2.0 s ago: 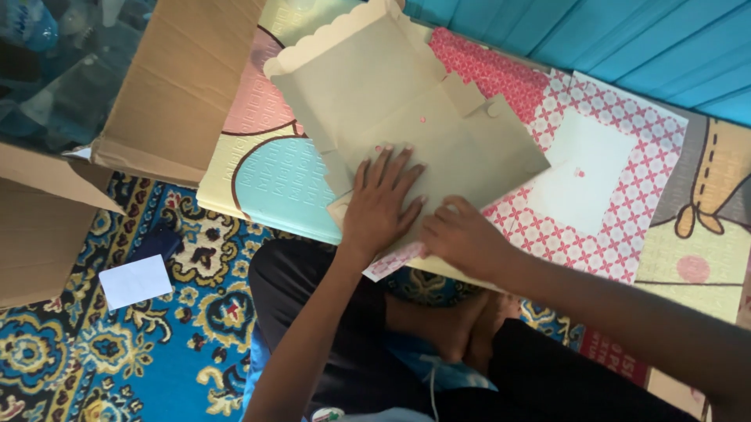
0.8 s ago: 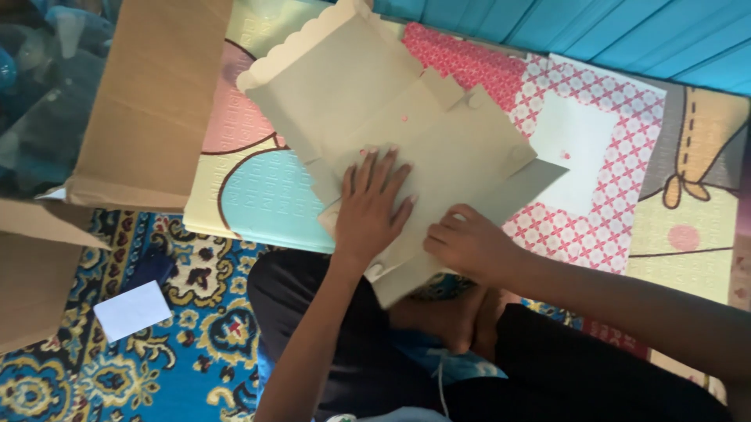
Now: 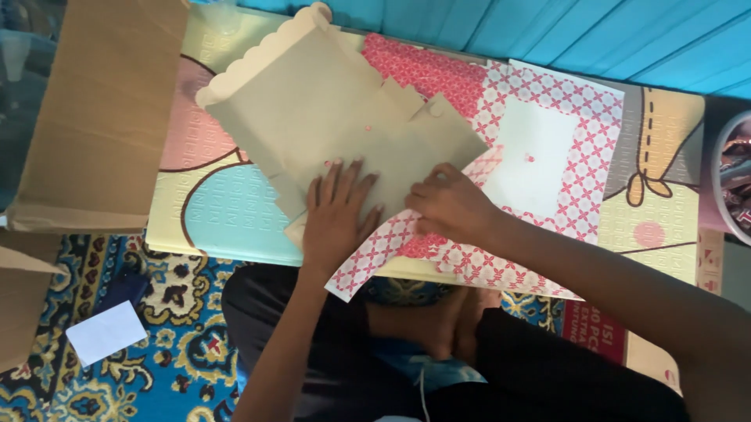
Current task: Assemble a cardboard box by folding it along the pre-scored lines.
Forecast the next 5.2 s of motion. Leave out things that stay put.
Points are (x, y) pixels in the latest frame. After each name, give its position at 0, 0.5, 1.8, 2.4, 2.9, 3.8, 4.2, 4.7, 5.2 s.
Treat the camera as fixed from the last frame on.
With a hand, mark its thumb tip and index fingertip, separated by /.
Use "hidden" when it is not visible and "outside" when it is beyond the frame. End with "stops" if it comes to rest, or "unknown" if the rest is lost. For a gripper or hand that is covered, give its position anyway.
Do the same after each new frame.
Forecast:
flat cardboard box blank with pink patterned outside: (349, 145) (350, 144) (347, 146) (345, 145) (345, 148) (351, 148) (350, 150) (367, 175) (372, 167)
left hand: (380, 208)/(376, 175) (380, 206)/(377, 175) (377, 209)/(374, 177) (375, 207)/(371, 176) (375, 211)/(372, 179) (382, 208)/(377, 177) (390, 209)/(378, 178) (453, 246)/(433, 206) (475, 295)/(464, 249)
right hand: (412, 229)/(414, 208) (447, 206)/(457, 186) (447, 207)/(447, 174) (423, 234)/(420, 200) (395, 263)/(389, 224) (375, 293)/(386, 257) (416, 276)/(414, 261) (495, 270)/(480, 248) (507, 265)/(500, 232)

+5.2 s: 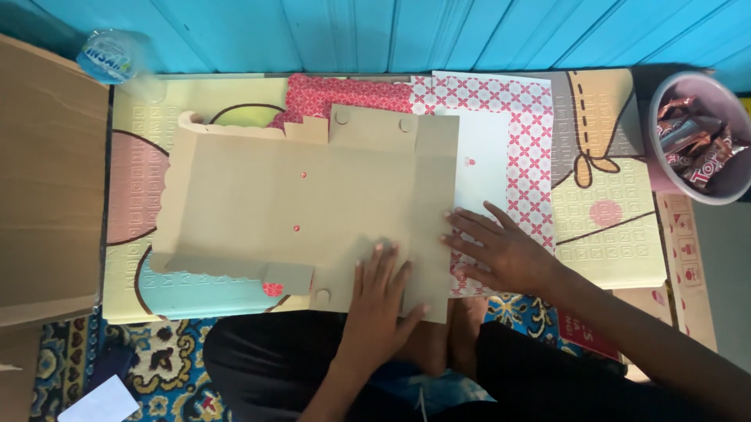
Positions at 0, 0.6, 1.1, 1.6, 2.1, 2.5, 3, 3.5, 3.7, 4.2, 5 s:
left hand: (429, 306)/(412, 262) (421, 304)/(413, 259) (423, 308)/(428, 270) (418, 271)/(400, 236) (417, 290)/(410, 253) (431, 301)/(422, 267) (417, 238)/(402, 210) (404, 217)/(394, 179) (406, 222)/(396, 180) (439, 282)/(417, 247) (425, 291)/(423, 244)
right hand: (459, 270)/(444, 239) (454, 251)/(460, 201) (459, 172)/(479, 130) (446, 154)/(450, 136) (451, 148)/(453, 137) (450, 145)/(457, 144) (451, 186)/(465, 151) (399, 231)/(399, 176) (388, 230)/(386, 180) (446, 164)/(446, 137) (442, 127)/(443, 105)

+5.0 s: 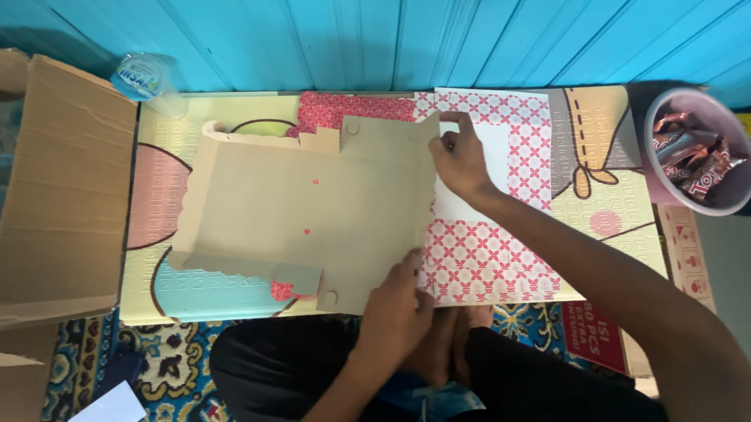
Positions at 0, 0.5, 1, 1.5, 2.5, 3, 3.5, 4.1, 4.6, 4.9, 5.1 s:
left hand: (422, 295)/(420, 250) (408, 213)/(390, 190) (391, 187)/(379, 176) (390, 185)/(378, 183) (386, 184)/(377, 182) (386, 181)/(378, 177) stops
right hand: (438, 140)/(439, 120) (409, 145)/(412, 127) (398, 194)/(408, 162) (393, 207)/(407, 168) (388, 230)/(403, 189) (389, 242)/(406, 198) (391, 250)/(405, 201) (390, 264)/(402, 212) (391, 276)/(403, 221) (389, 283)/(403, 226) (389, 285)/(403, 230)

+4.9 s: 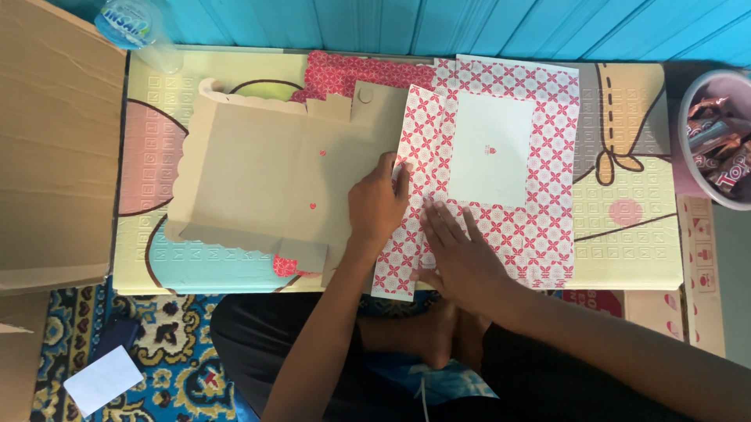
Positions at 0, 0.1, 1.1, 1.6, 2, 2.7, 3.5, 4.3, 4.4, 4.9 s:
flat cardboard box blank with pink patterned outside: (317, 179) (318, 180) (316, 179) (317, 181) (316, 181) (322, 210) (330, 184) (328, 187) (329, 187) (335, 185)
left hand: (408, 166)/(398, 162) (409, 167)/(398, 162) (407, 167)/(397, 161) (409, 168)/(399, 168) (409, 169)/(400, 164) (410, 233)/(410, 224) outside (405, 253)/(414, 271) (405, 254)/(415, 276) (404, 255)/(416, 278)
right hand: (404, 277)/(420, 217) (404, 279)/(420, 221) (408, 313)/(418, 251) (413, 330)/(410, 270) (426, 296)/(420, 250) (443, 190)/(436, 227) (446, 204)/(445, 251) (420, 239)/(426, 273) (420, 238)/(427, 272) (411, 244)/(420, 275)

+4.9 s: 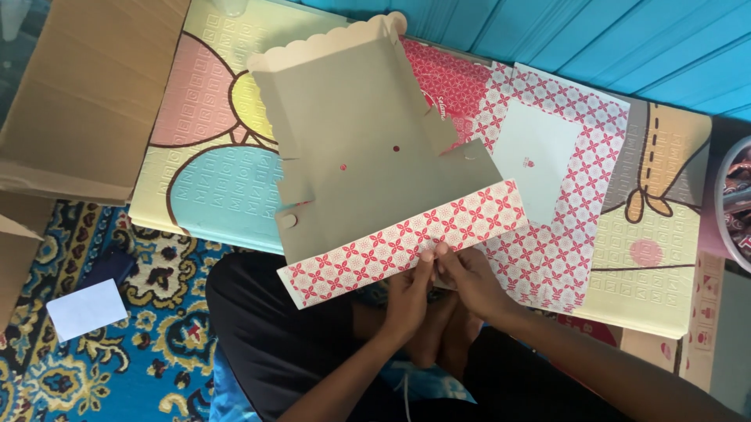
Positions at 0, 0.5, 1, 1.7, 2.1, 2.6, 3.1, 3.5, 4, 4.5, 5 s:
flat cardboard box blank with pink patterned outside: (373, 168) (378, 165) (385, 163) (392, 155) (395, 153) (398, 154) (388, 162) (381, 164) (370, 167) (363, 169) (361, 168)
left hand: (428, 251)/(434, 276) (415, 251)/(429, 281) (408, 254)/(420, 282) (400, 256)/(417, 286) (404, 257)/(416, 288) (416, 264)/(423, 291) (406, 257)/(415, 289) (406, 254)/(408, 279) (401, 249)/(413, 277) (396, 251)/(418, 272) (394, 257)/(414, 283)
right hand: (435, 241)/(436, 274) (439, 233)/(438, 270) (432, 235)/(436, 273) (425, 236)/(431, 274) (425, 243)/(430, 274) (420, 243)/(425, 284) (418, 240)/(418, 285) (426, 231)/(423, 279) (426, 227)/(429, 276) (439, 222)/(432, 277) (460, 212)/(443, 254)

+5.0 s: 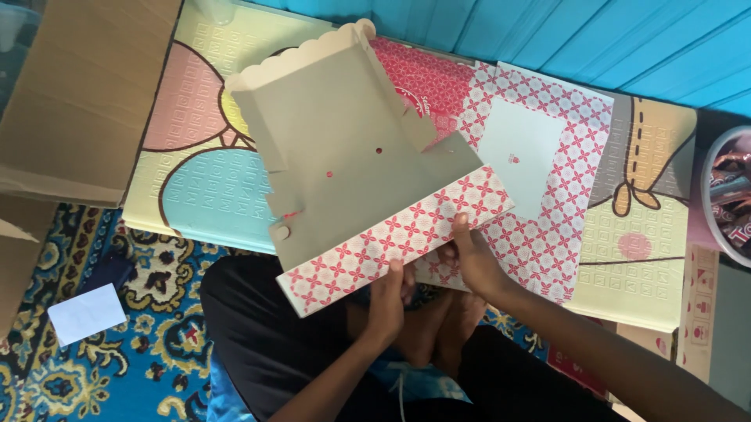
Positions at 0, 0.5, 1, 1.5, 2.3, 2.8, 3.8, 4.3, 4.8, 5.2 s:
flat cardboard box blank with pink patterned outside: (358, 171) (355, 171) (350, 175) (395, 202) (430, 218) (421, 176) (412, 171) (407, 169) stops
left hand: (392, 258)/(412, 282) (357, 298)/(371, 280) (358, 312)/(342, 278) (356, 306)/(314, 266) (321, 219)/(318, 197) (323, 121)/(306, 66) (467, 159)/(455, 121) (454, 158)/(448, 118) (455, 159)/(450, 116) (447, 159)/(444, 118)
right hand: (455, 212)/(440, 254) (493, 229)/(517, 196) (479, 233)/(470, 223) (426, 380)/(418, 363) (446, 304)/(449, 294) (557, 238)/(577, 222) (562, 219)/(564, 208) (563, 225)/(564, 209) (534, 226)/(554, 211) (531, 236)/(552, 207)

